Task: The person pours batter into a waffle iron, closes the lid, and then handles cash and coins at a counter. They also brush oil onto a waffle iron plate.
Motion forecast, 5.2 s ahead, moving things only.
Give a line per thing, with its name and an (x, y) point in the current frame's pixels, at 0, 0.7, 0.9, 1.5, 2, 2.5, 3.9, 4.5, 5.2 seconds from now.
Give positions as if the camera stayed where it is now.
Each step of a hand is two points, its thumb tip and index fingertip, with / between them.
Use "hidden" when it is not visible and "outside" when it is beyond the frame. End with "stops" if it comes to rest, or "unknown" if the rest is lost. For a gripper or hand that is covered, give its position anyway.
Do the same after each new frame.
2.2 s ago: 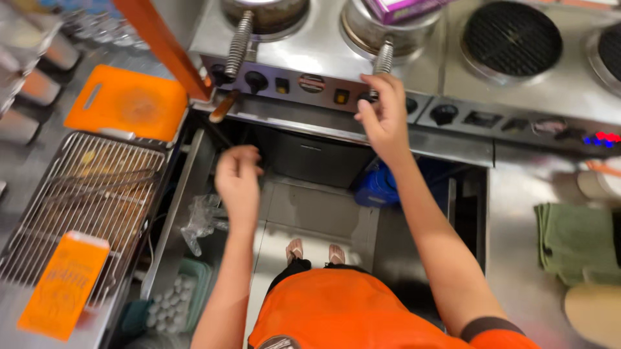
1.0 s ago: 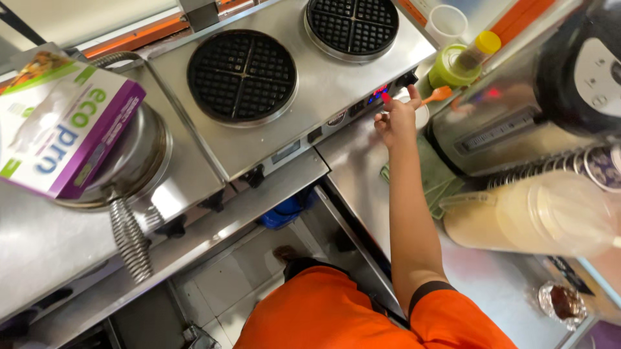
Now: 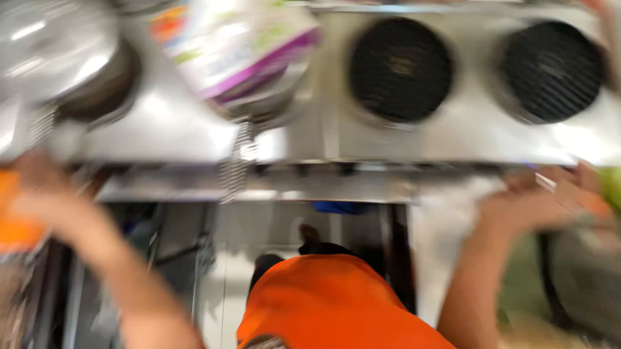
left hand: (9, 179)/(22, 142) (7, 175)/(9, 179) (61, 172)/(44, 173) (87, 171)/(74, 168) (90, 169)/(77, 169) (93, 169)/(77, 168) (84, 173)/(73, 168) (82, 170)/(73, 165) (80, 168)/(72, 164)
right hand: (570, 179)/(567, 169) (322, 155)/(314, 146) (224, 180)/(228, 167) (215, 172)/(217, 162) (227, 171)/(228, 164) (219, 167)/(227, 164) (217, 169)/(227, 165) stops

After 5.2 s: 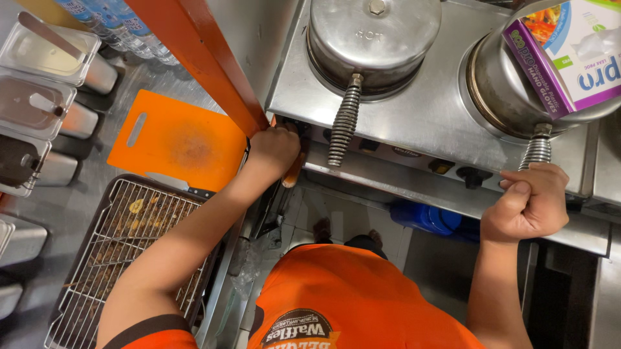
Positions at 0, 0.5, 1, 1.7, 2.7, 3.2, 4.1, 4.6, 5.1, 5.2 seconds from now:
left hand: (288, 142)/(283, 137) (290, 143)/(283, 136) (286, 142)/(282, 130) (295, 145)/(281, 127) outside outside outside outside outside outside
right hand: (522, 179)/(508, 175) (521, 182)/(509, 176) (524, 185)/(510, 179) (528, 182)/(514, 174) (355, 296)/(367, 301) outside outside outside outside outside

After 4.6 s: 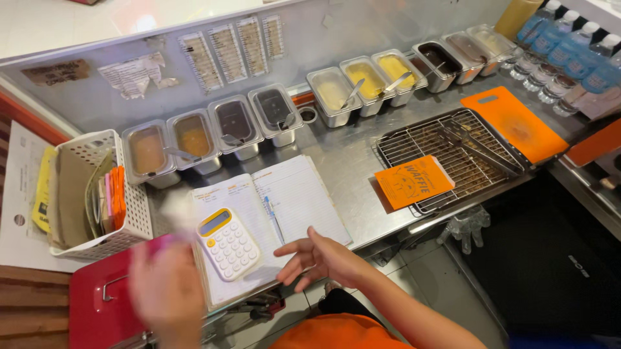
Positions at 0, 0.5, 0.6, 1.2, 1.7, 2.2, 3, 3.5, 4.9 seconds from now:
purple 100-peso banknote: (163, 242) (333, 273) (332, 265) (343, 243) (352, 245) (330, 246) (353, 195) (336, 198) (167, 290)
red metal cash box: (112, 301) (112, 301) (112, 301) (112, 301) (112, 301) (112, 301) (165, 303) (153, 278) (153, 278)
black coin tray: hidden hidden hidden hidden hidden hidden (223, 301) (223, 301) (260, 257)
left hand: (186, 262)/(187, 255) (315, 292)/(327, 279) (316, 287)/(329, 275) (334, 242)/(333, 233) (334, 259)/(333, 250) (318, 270)/(307, 276) (210, 298)/(224, 275) (241, 239)/(243, 226) (179, 292)/(179, 280)
right hand: (310, 230)/(281, 255) (323, 243)/(318, 247) (331, 235)/(322, 237) (348, 245)/(333, 222) (359, 221)/(335, 222) (355, 198)/(340, 202) (361, 157)/(353, 163) (346, 168)/(339, 177) (293, 267)/(285, 272)

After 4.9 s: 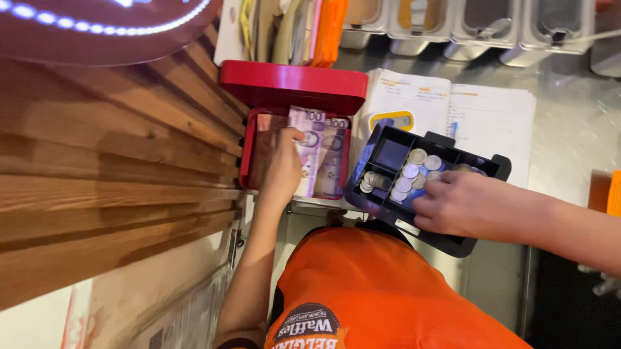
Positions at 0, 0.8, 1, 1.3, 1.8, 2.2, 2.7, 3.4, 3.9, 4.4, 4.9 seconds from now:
purple 100-peso banknote: (306, 150) (318, 146) (319, 146) (316, 150) (264, 137) (270, 138) (290, 142) (293, 135) hidden hidden hidden
black coin tray: (425, 186) (416, 177) (445, 165) (486, 146) (487, 147) (487, 147) (487, 147) (487, 147) (487, 147) (487, 147) (467, 151)
stack of purple 100-peso banknotes: (334, 157) (334, 157) (334, 157) (334, 157) (334, 157) (326, 153) (326, 156) (329, 153) (321, 153) stops
handful of silver coins: (375, 182) (368, 175) (390, 159) (462, 119) (468, 121) stops
left hand: (292, 146)/(297, 134) (318, 149)/(303, 122) (320, 145)/(299, 121) (309, 142)/(299, 129) (253, 129)/(244, 116) (262, 141)/(266, 128) (279, 147)/(286, 132) (286, 149)/(290, 138) (292, 137)/(293, 122) (318, 148)/(304, 120) (307, 152)/(297, 127)
right hand: (445, 218)/(433, 215) (431, 207)/(425, 205) (458, 199)/(444, 195) (483, 174)/(467, 166) (402, 167)/(404, 162) (324, 164)/(310, 159) (326, 162)/(317, 156) (327, 160)/(324, 156) (327, 161)/(308, 151) (437, 176)/(432, 158) (462, 176)/(451, 169)

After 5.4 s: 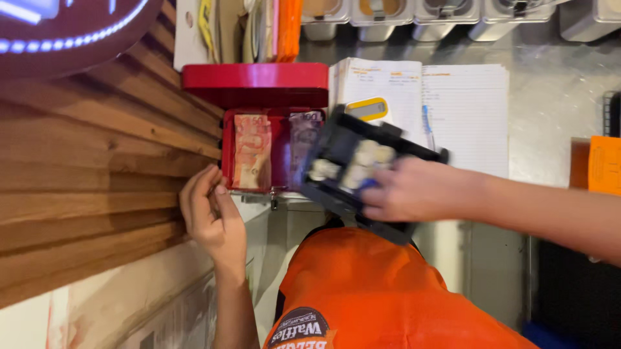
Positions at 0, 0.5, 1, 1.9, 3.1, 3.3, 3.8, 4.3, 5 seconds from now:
black coin tray: (371, 173) (271, 148) (268, 152) (275, 152) stops
handful of silver coins: (323, 171) (240, 160) (240, 160) (240, 160) hidden hidden hidden hidden (335, 207)
left hand: (220, 186)/(214, 169) (220, 197)/(220, 182) (249, 169)/(249, 161) (300, 128)/(297, 127) (263, 132)/(260, 132) (248, 152)/(249, 157) (242, 169)/(246, 167) (235, 162)/(248, 159) (324, 209)/(322, 191)
right hand: (396, 206)/(386, 202) (301, 166)/(297, 166) (308, 184)/(295, 178) (341, 174)/(328, 163) (356, 169)/(346, 173) (348, 170)/(338, 175) (335, 177)/(325, 184) (337, 179)/(327, 186) (344, 203)/(324, 185)

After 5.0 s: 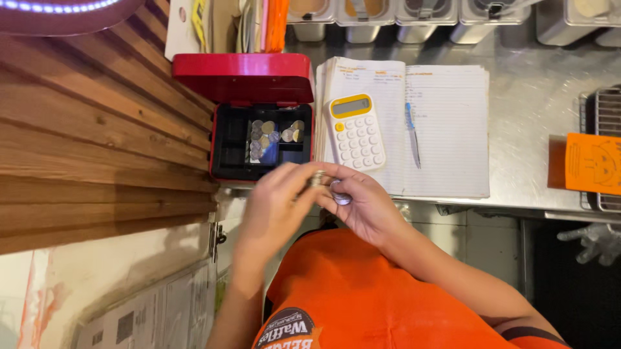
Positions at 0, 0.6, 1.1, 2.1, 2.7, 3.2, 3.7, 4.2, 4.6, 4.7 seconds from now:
handful of silver coins: (325, 184) (352, 195) (349, 199) (346, 200) (349, 203) (347, 202) (346, 203) (348, 201) (346, 194) (347, 193)
left hand: (314, 187)/(312, 169) (334, 201)/(340, 181) (334, 208)/(344, 187) (311, 198)/(315, 175) (328, 213)/(340, 189) (283, 173)/(295, 176) (332, 214)/(344, 192) (302, 180)/(309, 177) (335, 199)/(329, 188) (342, 200)/(334, 190)
right hand: (335, 184)/(315, 168) (362, 196)/(336, 172) (364, 203)/(339, 176) (358, 200)/(332, 178) (356, 200)/(330, 182) (358, 203)/(328, 182) (355, 204)/(330, 183) (355, 202)/(327, 181) (353, 195)/(329, 175) (352, 195)/(330, 175)

